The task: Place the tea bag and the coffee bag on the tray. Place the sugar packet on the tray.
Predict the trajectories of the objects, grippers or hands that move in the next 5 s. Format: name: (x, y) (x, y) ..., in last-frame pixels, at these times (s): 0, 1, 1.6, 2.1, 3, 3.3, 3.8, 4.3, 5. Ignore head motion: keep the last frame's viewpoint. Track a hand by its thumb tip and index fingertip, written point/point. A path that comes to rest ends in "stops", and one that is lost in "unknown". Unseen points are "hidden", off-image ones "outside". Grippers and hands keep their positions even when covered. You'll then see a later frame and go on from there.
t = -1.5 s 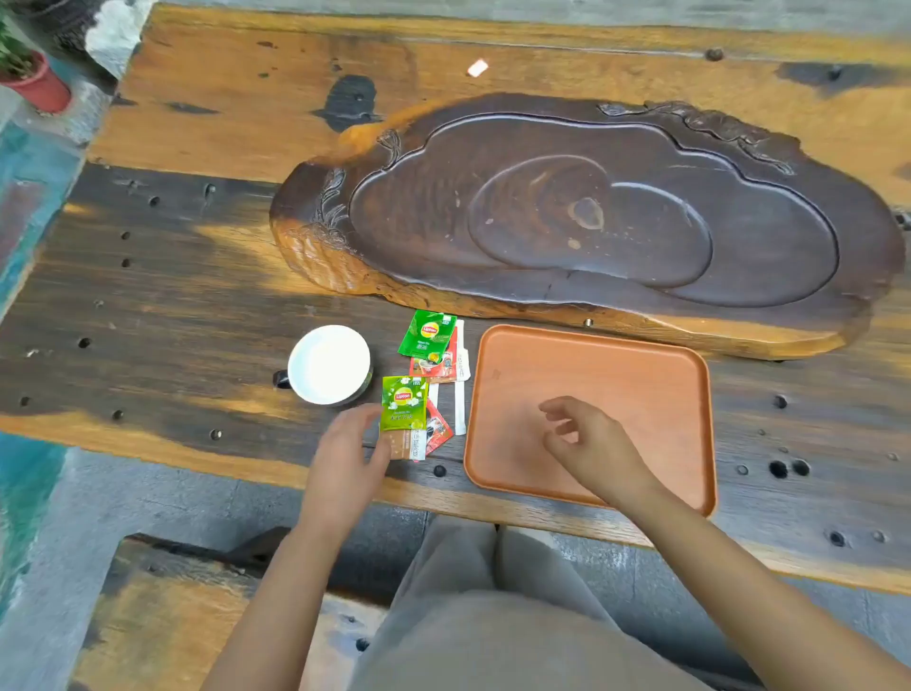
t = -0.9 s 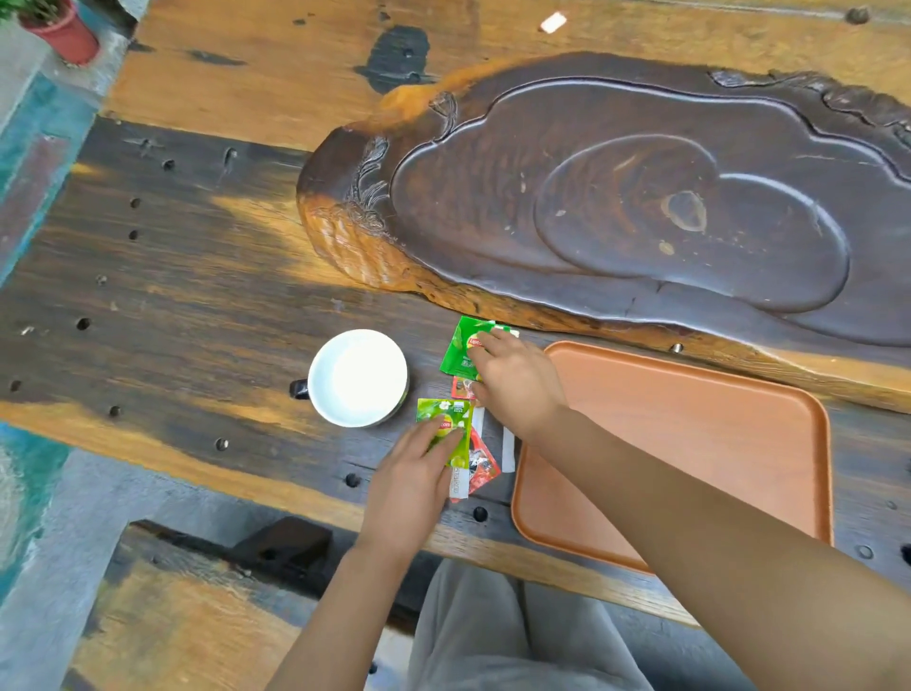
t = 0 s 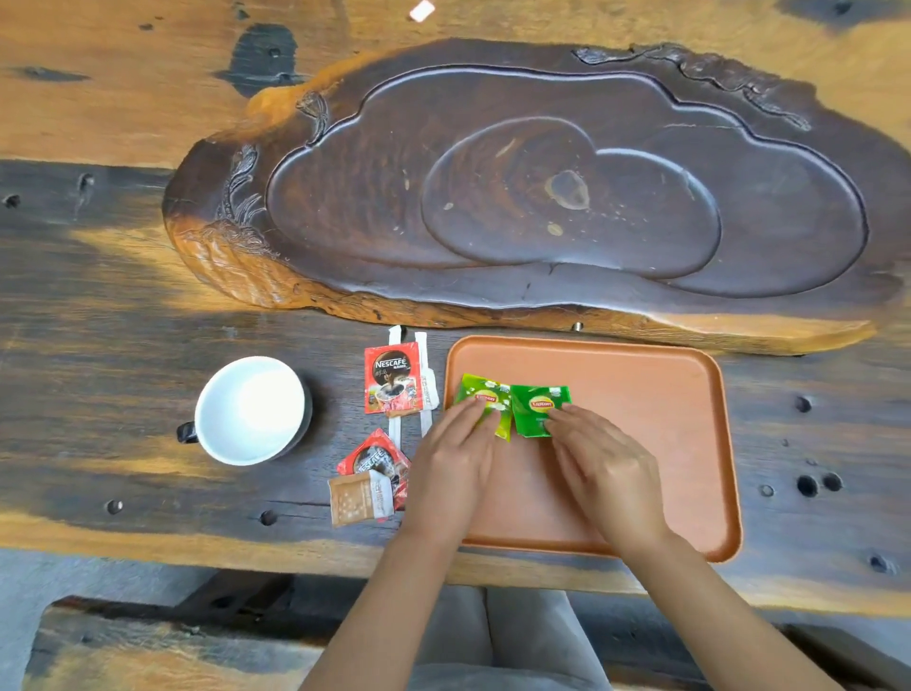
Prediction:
light green Lipton tea bag: (485, 405) (491, 373) stops
dark green Lipton tea bag: (541, 409) (559, 377) stops
red Nescafe coffee sachet: (376, 464) (376, 464) (376, 464) (387, 465) (451, 460) (475, 463) (485, 452) (494, 446) (482, 453)
red Nescafe coffee sachet: (393, 378) (393, 378) (393, 378) (395, 382) (542, 452) (554, 476) (558, 461) (561, 452) (564, 446)
left hand: (483, 431)/(491, 418) (505, 429)/(508, 388) (402, 462)/(396, 418) (402, 507)/(397, 463) (452, 476)/(468, 464) (485, 511)/(495, 483) (498, 504)/(498, 471) (498, 504)/(504, 468) (381, 460)/(373, 426)
right hand: (565, 431)/(551, 423) (566, 418)/(557, 390) (488, 420)/(479, 379) (428, 438)/(415, 401) (582, 468)/(557, 447) (571, 515)/(559, 488) (561, 491)/(553, 466) (566, 484)/(559, 456) (473, 424)/(462, 386)

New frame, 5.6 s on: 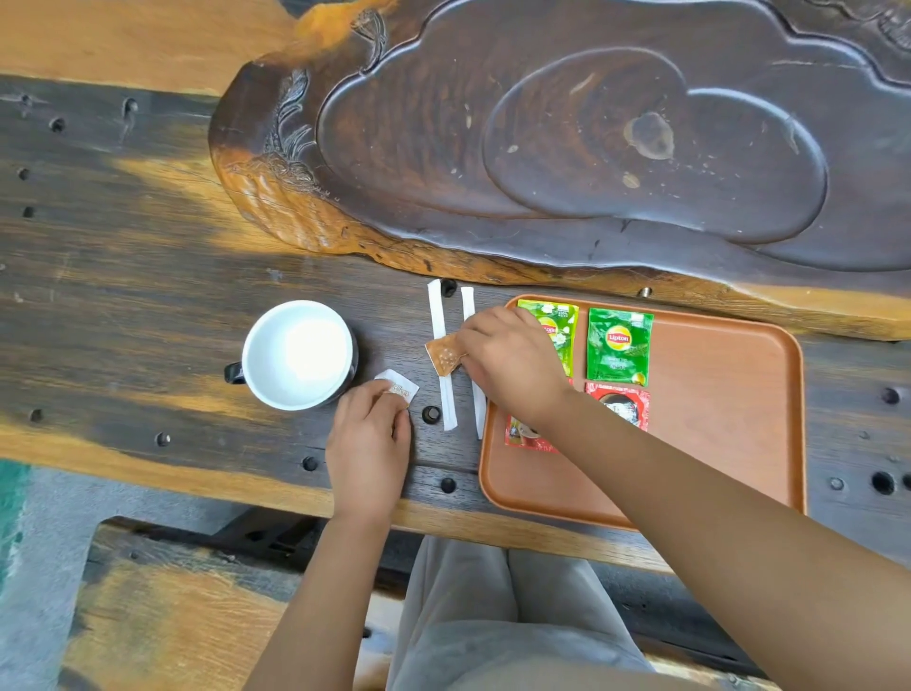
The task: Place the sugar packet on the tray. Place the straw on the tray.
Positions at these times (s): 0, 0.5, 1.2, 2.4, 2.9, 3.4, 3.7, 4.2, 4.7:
brown sugar packet: (390, 390) (512, 445) (540, 480) stops
brown sugar packet: (451, 353) (595, 459) (619, 495) hidden hidden (690, 501) stops
white paper-wrapped straw: (441, 355) (441, 355) (441, 355) (442, 347) (432, 336) (693, 395) (746, 424) (731, 424) (730, 424)
white paper-wrapped straw: (475, 385) (475, 385) (475, 385) (476, 360) (491, 323) (768, 413) (796, 420) (788, 424) (792, 433)
left hand: (398, 417)/(402, 408) (494, 465)/(503, 463) (542, 544)/(554, 506) (447, 379)/(432, 368) (432, 361)/(440, 367) (666, 412)/(664, 428) (702, 418)/(690, 441) (690, 468)/(722, 392) (693, 467)/(715, 390)
right hand: (480, 362)/(473, 358) (606, 471)/(607, 474) (603, 553)/(594, 510) (485, 370)/(492, 355) (481, 338)/(485, 356) (741, 423)/(737, 434) (753, 426)/(755, 433) (742, 465)/(742, 401) (743, 474)/(740, 411)

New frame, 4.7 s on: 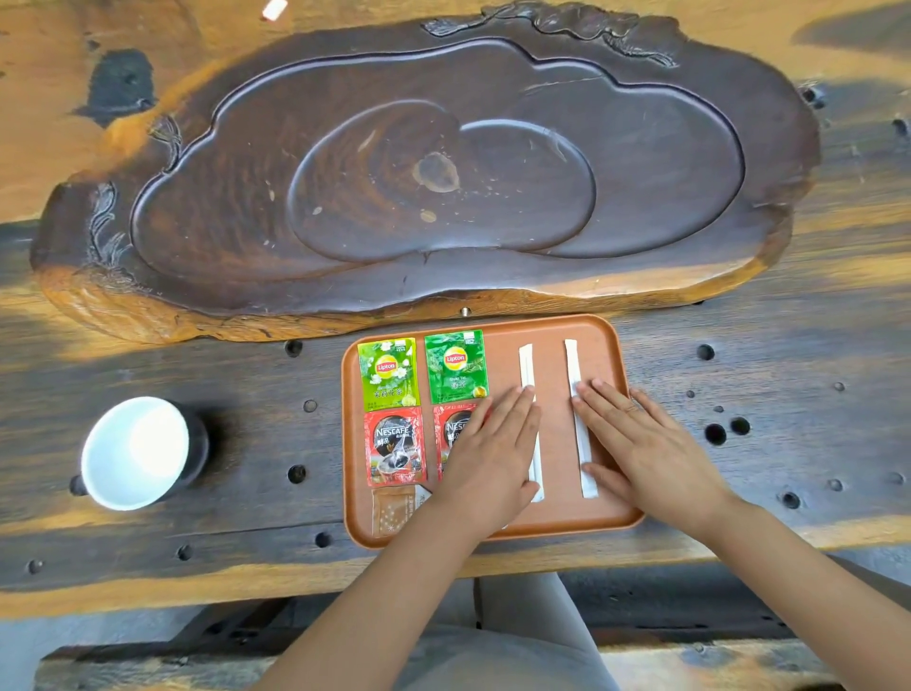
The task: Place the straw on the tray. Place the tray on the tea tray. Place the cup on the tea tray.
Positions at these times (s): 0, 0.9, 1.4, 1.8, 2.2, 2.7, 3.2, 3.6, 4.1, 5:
white paper-wrapped straw: (532, 422) (466, 148) stops
white paper-wrapped straw: (581, 417) (513, 141) stops
orange plastic tray: (488, 429) (488, 429) (484, 430) (465, 427) (453, 299) (425, 134) (424, 153) stops
black cup with white interior: (139, 453) (139, 453) (139, 453) (139, 453) (139, 453) (139, 453) (139, 453) (139, 453) (139, 453) (159, 452)
left hand: (539, 464)/(542, 387) (330, 442)/(324, 421) (329, 458)/(343, 437) (294, 462)/(308, 436) (271, 339)/(292, 313) (268, 166)/(281, 145) (278, 187)/(296, 166) (284, 196)/(294, 176) (253, 221)/(272, 220) (98, 463)/(121, 462)
right hand: (584, 459)/(580, 398) (622, 419)/(636, 384) (632, 433)/(613, 392) (632, 417)/(612, 374) (627, 288)/(603, 248) (578, 124)/(559, 96) (572, 140)/(554, 116) (570, 147)/(557, 123) (524, 178)/(530, 165) (377, 390)/(378, 356)

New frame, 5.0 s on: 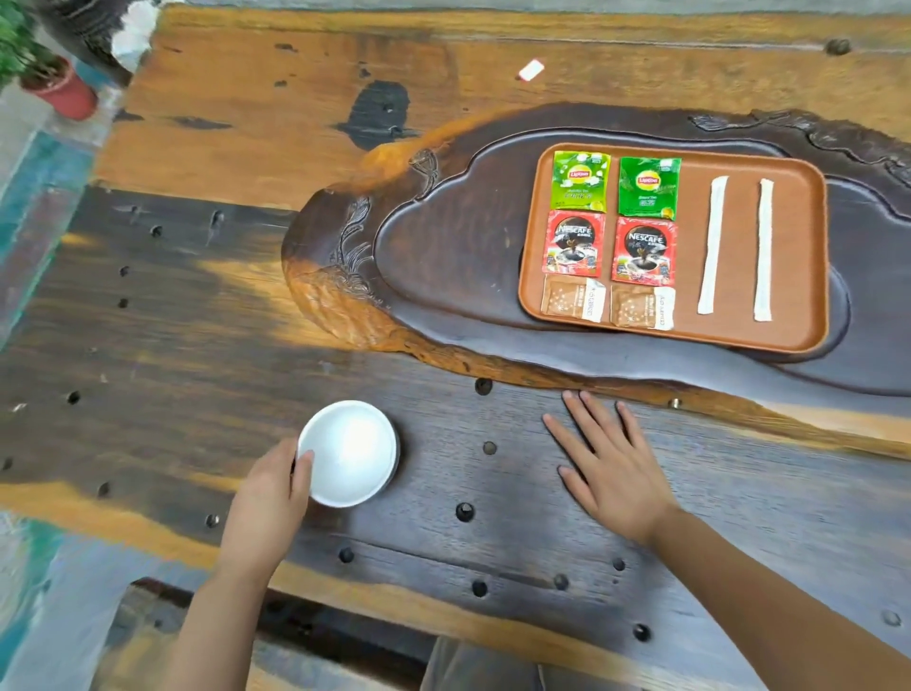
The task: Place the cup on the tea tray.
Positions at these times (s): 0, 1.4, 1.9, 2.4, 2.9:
black cup with white interior: (349, 453) (412, 284) (475, 208) stops
left hand: (307, 452)/(318, 453) (357, 303)/(364, 304) (421, 210)/(431, 212) (426, 207)/(436, 207) (405, 195)/(414, 183)

